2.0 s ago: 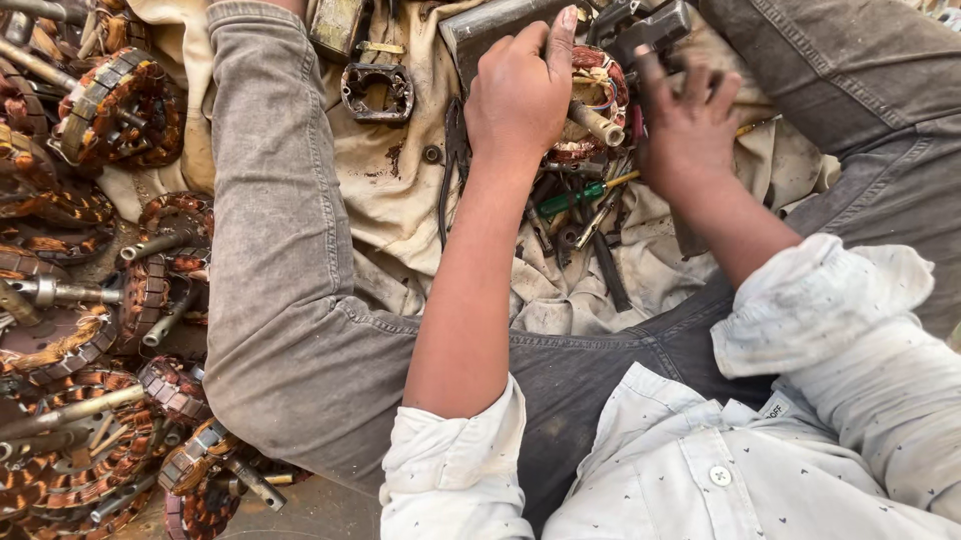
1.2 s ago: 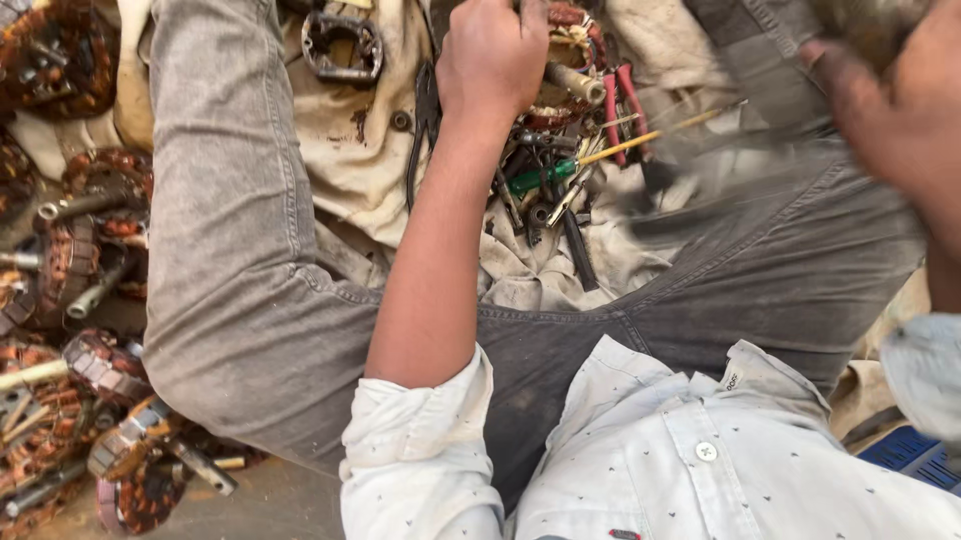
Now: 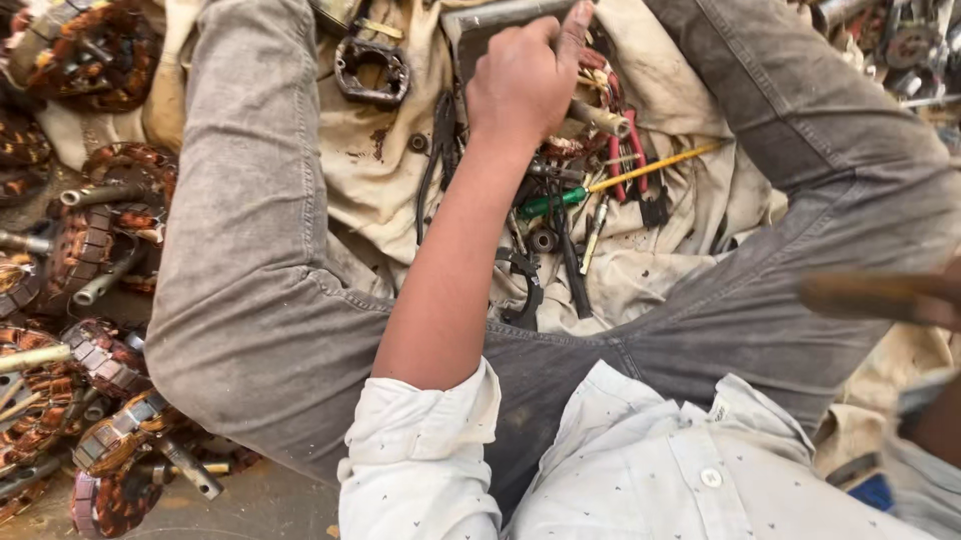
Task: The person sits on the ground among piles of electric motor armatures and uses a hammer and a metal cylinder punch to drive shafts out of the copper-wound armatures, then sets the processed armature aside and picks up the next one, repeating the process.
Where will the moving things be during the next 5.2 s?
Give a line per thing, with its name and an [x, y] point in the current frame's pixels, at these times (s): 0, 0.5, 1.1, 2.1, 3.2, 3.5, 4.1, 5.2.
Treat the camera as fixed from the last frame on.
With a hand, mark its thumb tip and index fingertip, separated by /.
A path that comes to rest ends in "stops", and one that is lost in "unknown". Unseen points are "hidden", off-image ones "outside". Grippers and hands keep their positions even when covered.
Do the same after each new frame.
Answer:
sledge hammer with wooden handle: [886, 295] [874, 224] [699, 167] [738, 124] [639, 136] stops
armature with dark red windings and white ties: [581, 105] [580, 109] [574, 97] [533, 128] [529, 209] [551, 204] [536, 166] [554, 107]
left hand: [582, 15]/[558, 54] [579, 26]/[552, 44] [571, 21]/[543, 30] [514, 32]/[492, 107] [548, 225]/[550, 157] [501, 156]/[544, 154] [429, 120]/[566, 112] [525, 108]/[527, 38]
right hand: [841, 269]/[830, 235] [807, 247]/[814, 209] [727, 188]/[734, 144] [724, 163]/[727, 129] [660, 84]/[664, 46] unknown

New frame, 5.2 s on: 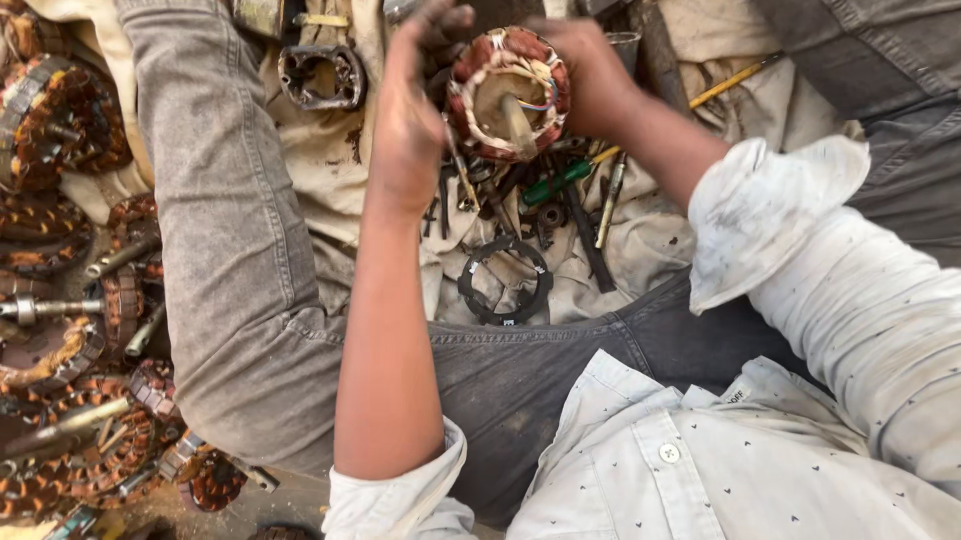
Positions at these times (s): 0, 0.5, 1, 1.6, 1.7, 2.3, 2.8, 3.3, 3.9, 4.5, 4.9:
sledge hammer with wooden handle: [661, 52] [661, 52] [657, 73] [663, 68] [661, 68] [737, 119] [827, 108] [870, 139] [593, 128] [803, 232] [696, 289]
armature with dark red windings and white ties: [508, 94] [515, 92] [521, 82] [530, 55] [528, 57] [542, 58] [547, 50] [551, 52] [546, 45] [574, 129] [533, 129]
left hand: [459, 117]/[466, 3] [513, 23]/[481, 22] [486, 4]/[490, 26] outside/[490, 16] outside/[489, 14] outside/[492, 18] outside outside/[491, 8] outside/[488, 1] [521, 79]/[497, 110] [457, 91]/[472, 116]

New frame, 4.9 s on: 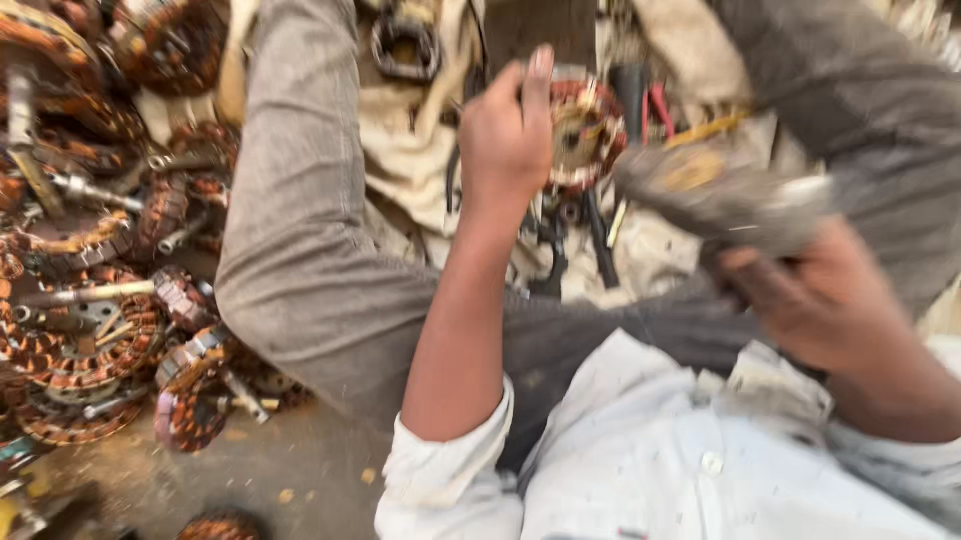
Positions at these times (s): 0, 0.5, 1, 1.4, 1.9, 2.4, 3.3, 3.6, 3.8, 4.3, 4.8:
sledge hammer with wooden handle: [728, 210] [681, 87] [654, 87] [654, 87] [654, 87] [654, 87] [654, 87] [654, 87] [653, 113] [723, 120] [723, 104]
armature with dark red windings and white ties: [571, 131] [450, 120] [202, 52] outside stops
wide flat armature with orange coils and perforated center: hidden hidden hidden [176, 41] [179, 22] [440, 29] [542, 97] [547, 100] [558, 93] [565, 86] [570, 82]
short silver metal cylinder: hidden [551, 74] [530, 70] [536, 65] [565, 57] [560, 78] hidden hidden hidden hidden hidden
left hand: [543, 47]/[538, 88] [429, 41]/[404, 92] outside/[92, 1] outside [198, 38]/[151, 26] [409, 30]/[375, 56] [529, 36]/[480, 47] [545, 48]/[506, 78] [550, 35]/[509, 67] [555, 23]/[517, 58] [568, 17]/[531, 50]
right hand: [694, 241]/[688, 252] [672, 120]/[683, 62] [569, 141]/[542, 71] [561, 138]/[540, 70] [571, 116]/[568, 64] [517, 164]/[518, 129] [527, 120]/[523, 73] [561, 92]/[559, 43] [650, 59]/[694, 24] [722, 35]/[724, 27] [702, 131]/[706, 110]

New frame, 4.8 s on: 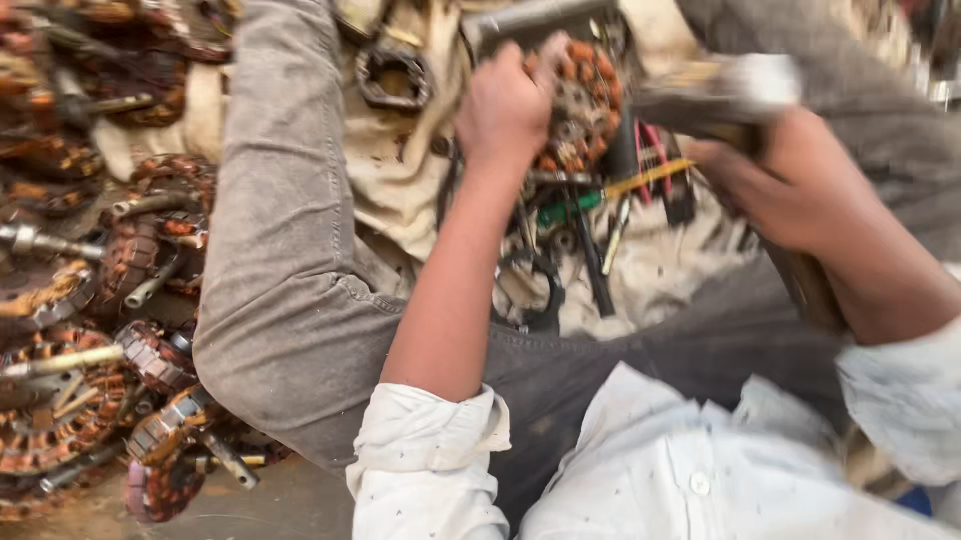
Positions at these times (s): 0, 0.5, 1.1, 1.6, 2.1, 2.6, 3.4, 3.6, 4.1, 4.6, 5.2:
sledge hammer with wooden handle: [736, 143] [759, 127] outside [954, 205] outside [807, 144] [927, 239] [667, 157] [695, 138] [654, 168] [697, 174]
left hand: [567, 44]/[524, 73] [568, 34]/[522, 41] [570, 36]/[528, 66] [566, 39]/[523, 71] [568, 32]/[521, 53] [567, 43]/[531, 52] [571, 46]/[534, 50] [559, 49]/[531, 63] [571, 35]/[531, 51] [580, 43]/[537, 42] [559, 56]/[520, 81]
right hand: [711, 166]/[711, 143] [742, 154]/[742, 129] [740, 187]/[741, 183] [744, 184]/[753, 175] [804, 179]/[787, 157] [731, 197]/[760, 137] [770, 199]/[790, 157] [695, 210]/[708, 159] [697, 182]/[728, 86] [639, 204]/[655, 112] [672, 167]/[665, 123]

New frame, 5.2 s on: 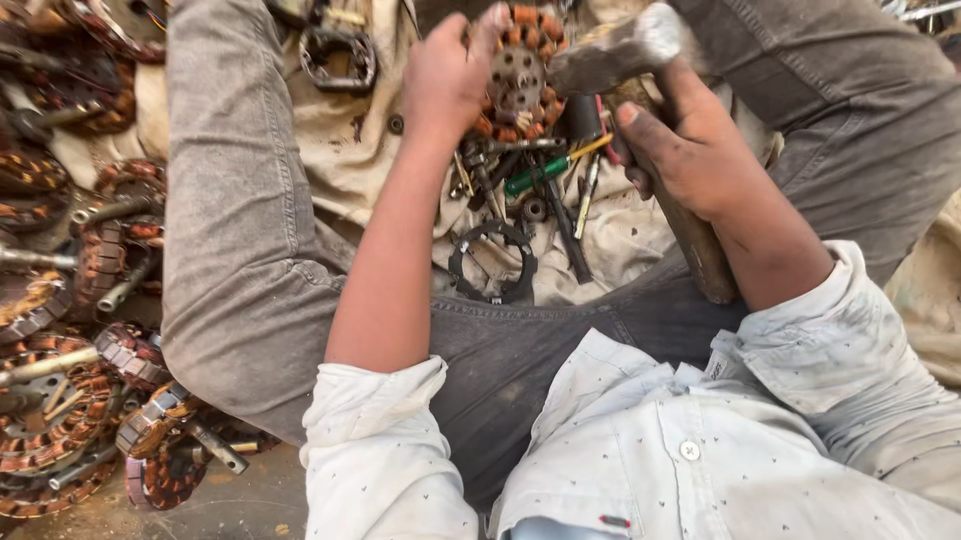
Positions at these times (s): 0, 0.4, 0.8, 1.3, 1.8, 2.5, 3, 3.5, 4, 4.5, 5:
sledge hammer with wooden handle: [646, 120] [699, 138] [594, 158] [663, 98] [604, 104] [606, 101] stops
wide flat armature with orange coils and perforated center: [514, 75] [535, 178] [506, 132] [520, 193] [475, 137] outside hidden hidden hidden hidden hidden
small thick armature with orange windings and long shaft: hidden hidden hidden hidden hidden hidden hidden hidden outside [452, 101] [486, 122]
short silver metal cylinder: hidden [509, 228] [509, 228] [509, 228] [509, 228] [509, 228] [509, 228] [505, 230] [525, 237] [575, 125] [565, 109]
left hand: [503, 11]/[472, 43] [497, 135]/[478, 174] [464, 106]/[457, 139] [553, 154]/[500, 161] [440, 97]/[407, 87] outside [106, 111]/[10, 59] [79, 133]/[46, 93] [16, 131]/outside [450, 102]/[500, 104] [455, 86]/[484, 91]
right hand: [621, 116]/[615, 70] [696, 117]/[675, 78] [580, 186]/[573, 114] [644, 98]/[669, 29] [616, 73]/[621, 24] [607, 87]/[613, 50] [560, 118]/[568, 56] [534, 247]/[517, 214] [533, 245]/[522, 226] [567, 174]/[555, 91] [544, 143]/[545, 73]

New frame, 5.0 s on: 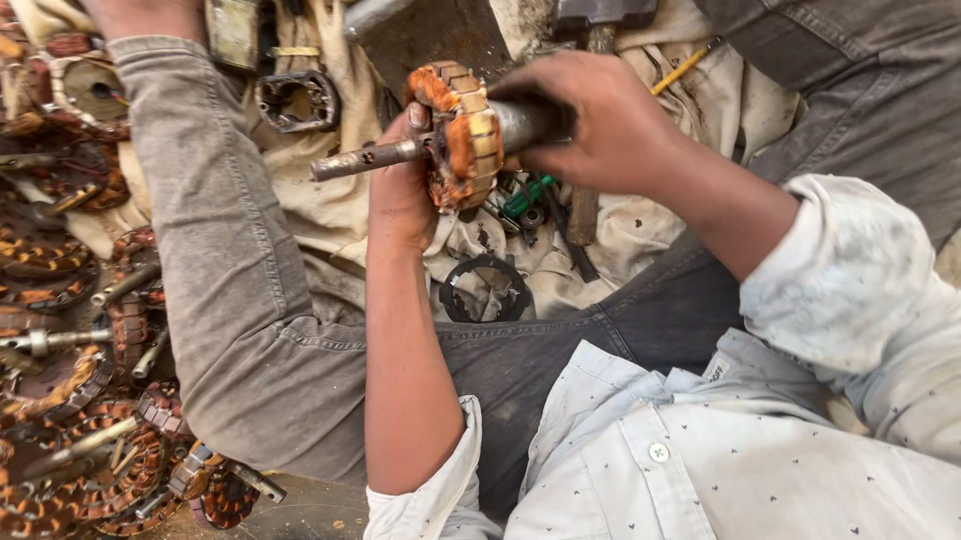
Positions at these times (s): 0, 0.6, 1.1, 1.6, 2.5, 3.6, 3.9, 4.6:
sledge hammer with wooden handle: [596, 83] [596, 83] [596, 83] [596, 83] [596, 83] [733, 172] [620, 152] [709, 73]
small thick armature with orange windings and long shaft: [455, 138] [391, 134] [399, 124] [406, 132] [478, 101] [477, 86] [481, 79] [482, 74]
short silver metal cylinder: [529, 123] [549, 260] stops
dark gray metal pipe: hidden [555, 99] [561, 61] [508, 103] hidden hidden hidden hidden
left hand: [411, 111]/[449, 102] [379, 124]/[437, 145] [405, 137]/[445, 133] [365, 119]/[395, 98] [471, 52]/[425, 68] [446, 21]/[433, 51] [437, 13]/[433, 44] [433, 9]/[431, 38]
right hand: [512, 163]/[498, 89] [545, 95]/[568, 40] [564, 76]/outside [497, 152]/[493, 75] [500, 74]/[489, 46] [756, 238]/[708, 177] [537, 194]/[567, 124] [691, 156]/[693, 131]

